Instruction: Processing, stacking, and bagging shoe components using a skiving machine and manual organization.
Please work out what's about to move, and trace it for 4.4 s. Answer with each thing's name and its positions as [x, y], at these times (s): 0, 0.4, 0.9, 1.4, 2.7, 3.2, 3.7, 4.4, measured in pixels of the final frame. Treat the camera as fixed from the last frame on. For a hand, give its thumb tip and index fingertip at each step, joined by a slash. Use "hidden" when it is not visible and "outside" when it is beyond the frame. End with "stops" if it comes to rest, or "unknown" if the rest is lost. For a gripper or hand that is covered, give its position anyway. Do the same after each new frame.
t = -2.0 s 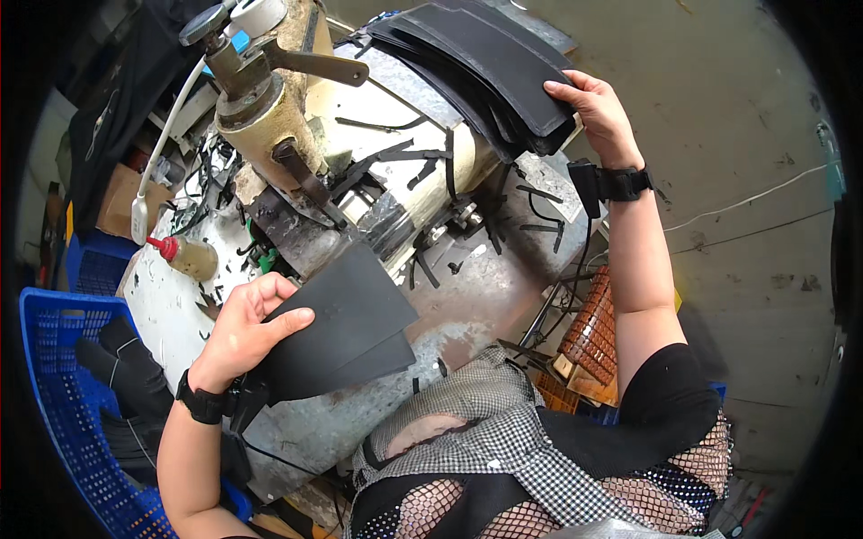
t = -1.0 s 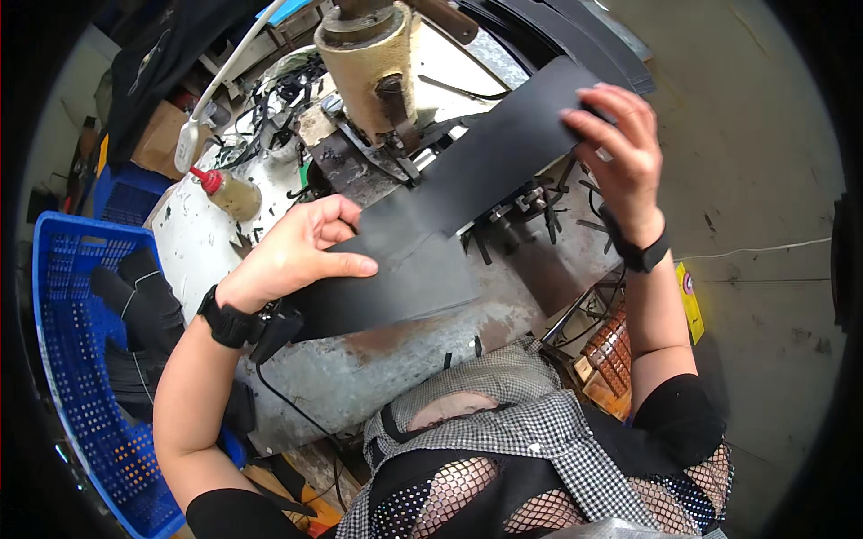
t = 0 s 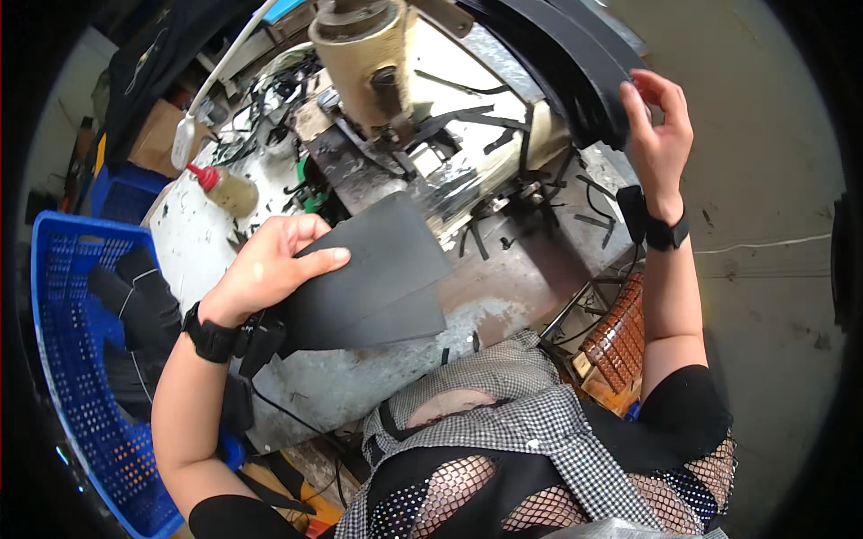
small bunch of black shoe panels: [364, 280] [394, 288] [368, 292] [371, 294] [356, 272] [365, 283] [367, 294] [372, 288]
black shoe panel: [364, 264] [405, 225] [606, 51] [571, 43] hidden hidden hidden hidden
black shoe panel: hidden hidden [365, 280] [370, 279] [579, 53] hidden hidden hidden
black shoe panel: hidden hidden hidden hidden [358, 258] [518, 123] [573, 50] hidden
left hand: [343, 256]/[336, 260] [363, 233]/[357, 230] [345, 278]/[345, 255] [347, 280]/[344, 261] [341, 245]/[340, 241] [353, 265]/[351, 236] [344, 277]/[343, 258] [349, 268]/[344, 258]
right hand: [623, 88]/[634, 76] [522, 194]/[497, 160] [663, 86]/[659, 77] [634, 80]/[649, 75] [644, 88]/[648, 80] [627, 112]/[620, 86] [628, 89]/[633, 80] [572, 75]/[614, 47]

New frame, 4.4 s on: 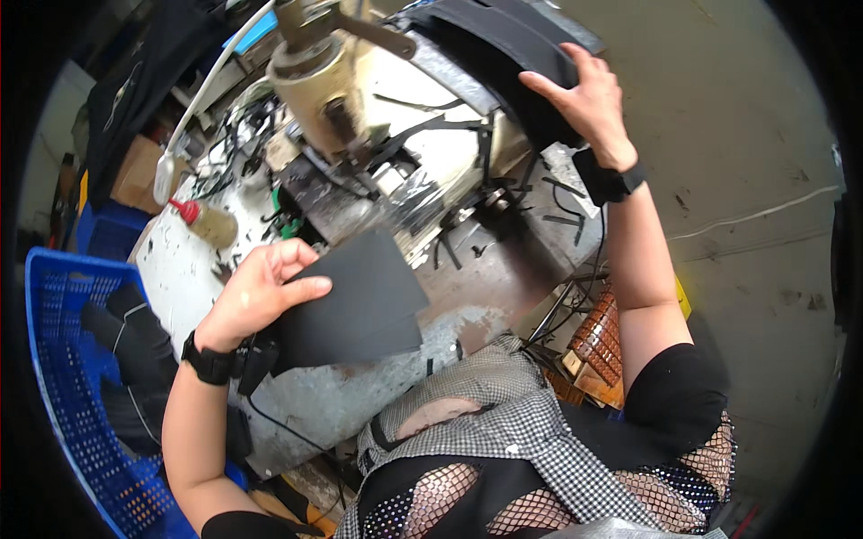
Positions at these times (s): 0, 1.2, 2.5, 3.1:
small bunch of black shoe panels: [351, 303] [339, 288] [417, 188] [530, 59]
black shoe panel: [348, 288] [535, 52] hidden hidden
left hand: [327, 286]/[322, 277] [323, 269]/[322, 264] [333, 238]/[319, 228] [308, 284]/[304, 282]
right hand: [526, 81]/[566, 49] [588, 84]/[602, 74] [516, 156]/[499, 137] [587, 69]/[586, 66]

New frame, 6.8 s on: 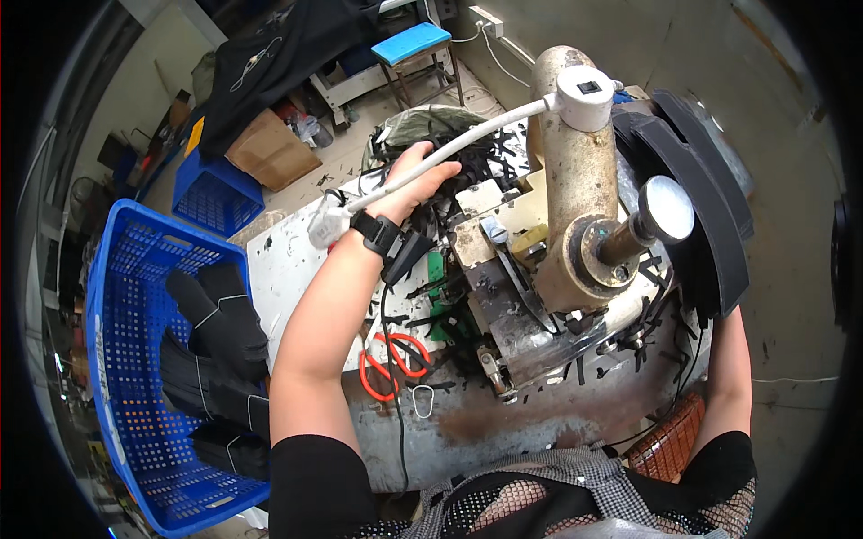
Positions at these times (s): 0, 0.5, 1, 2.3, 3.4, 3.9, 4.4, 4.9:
thick stack of black shoe panels: [694, 202] [694, 202] hidden [698, 217] [688, 282] stops
thin stack of black shoe panels: [712, 159] [712, 159] [712, 159] [712, 159] [706, 173] [703, 177] [743, 177] hidden
tangle of black trimmings: [456, 168] [446, 122] hidden hidden hidden hidden hidden hidden
left hand: [453, 167]/[432, 148] [460, 163]/[462, 153] [437, 220]/[443, 203] [703, 217]/[678, 222] [685, 298]/[673, 280] [691, 309]/[661, 279] [693, 310]/[665, 278] [655, 284]/[657, 280]

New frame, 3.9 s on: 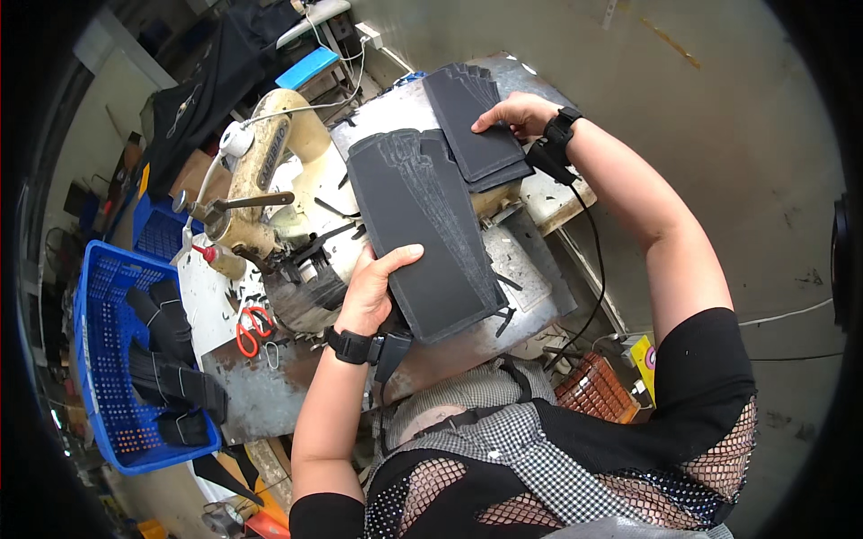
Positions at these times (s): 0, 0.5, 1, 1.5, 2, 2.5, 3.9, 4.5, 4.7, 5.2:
thick stack of black shoe panels: [423, 232] [425, 233] [419, 228] [424, 230] [436, 239] [405, 310] [258, 402] [267, 404] [268, 402] [258, 414]
thin stack of black shoe panels: [475, 124] [479, 105] hidden hidden hidden hidden hidden hidden hidden hidden
left hand: [417, 249]/[410, 230] [420, 250]/[413, 228] [384, 234]/[411, 231] [371, 236]/[417, 218] [435, 250]/[438, 226] [423, 400]/[367, 299] [272, 424]/[254, 369] [273, 431]/[263, 374] [273, 424]/[255, 370] [260, 441]/[247, 389]
right hand: [476, 129]/[489, 122] [484, 83]/[477, 75] [436, 246]/[442, 210] [451, 248]/[472, 192] [451, 267]/[455, 226] [422, 376]/[399, 330] [279, 391]/[277, 358] [298, 379]/[309, 346] [316, 375]/[322, 347] [305, 353]/[308, 344]

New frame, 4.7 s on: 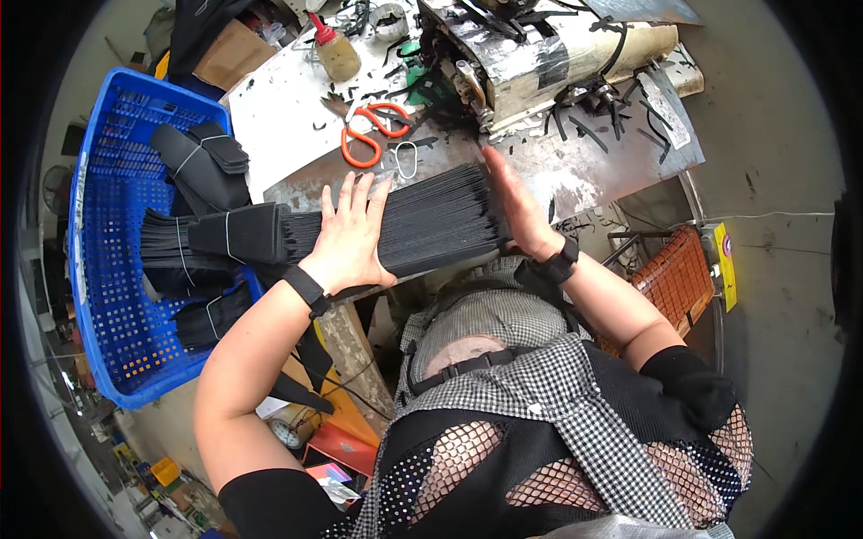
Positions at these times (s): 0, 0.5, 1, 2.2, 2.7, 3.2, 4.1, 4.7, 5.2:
thick stack of black shoe panels: [394, 229] [382, 245] [344, 253] [668, 293] [653, 378] [676, 433] [655, 383] stops
white rubber band: [406, 159] [406, 159] [418, 166] hidden [701, 429] [693, 455] [673, 408] [660, 382] [660, 382]
clear plastic bag: hidden hidden hidden [644, 429] [644, 429] [644, 429] [644, 429] [654, 436] [696, 465]
left hand: [384, 272]/[382, 179] [380, 291]/[369, 205] [345, 319]/[321, 250] [669, 346]/[680, 319] [676, 416]/[679, 381] [697, 455]/[683, 450] [649, 407]/[650, 399] [711, 378]/[711, 370] [716, 379]/[720, 377]
right hand: [502, 169]/[482, 151] [476, 148]/[468, 144] [423, 183]/[427, 176] [709, 329]/[716, 322] [666, 476]/[681, 459] [643, 477]/[649, 473] [616, 470]/[619, 469] [644, 513]/[641, 508] [680, 510]/[686, 516]

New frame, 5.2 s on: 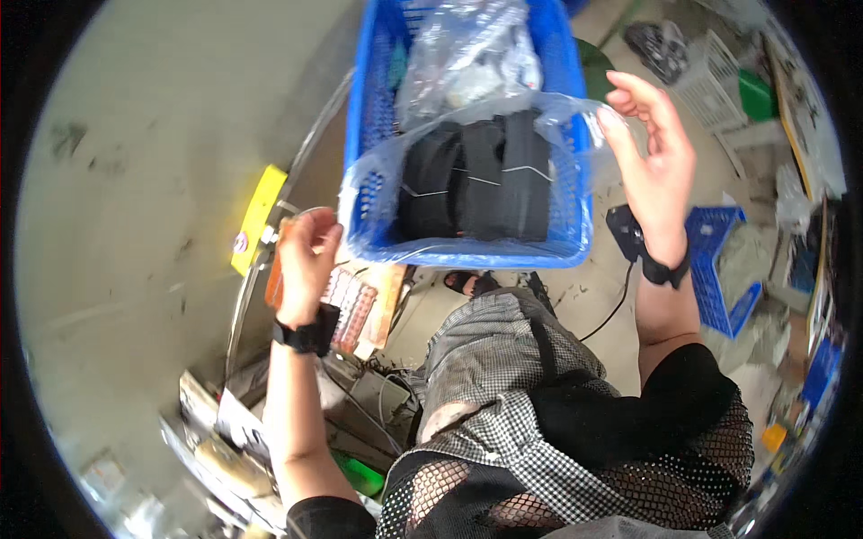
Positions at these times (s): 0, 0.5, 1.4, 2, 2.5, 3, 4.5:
orange-handled scissors: hidden [377, 538] [377, 538] [377, 538] [377, 528] [378, 528] outside
clear plastic bag: [472, 182] outside hidden hidden hidden hidden hidden
handful of black scrap strips: hidden hidden [277, 429] [291, 455] [326, 471] [336, 484] [372, 522]
left hand: [337, 228]/[330, 215] [397, 464]/[387, 464] [450, 525]/[446, 525] [378, 538]/outside [388, 527]/[376, 528] [395, 532]/outside [379, 529]/[378, 534]
right hand: [601, 116]/[613, 78] outside [256, 424]/[233, 402] [273, 469]/[265, 464] [343, 478]/[320, 479] [373, 490]/[347, 497] [375, 528]/[368, 533]

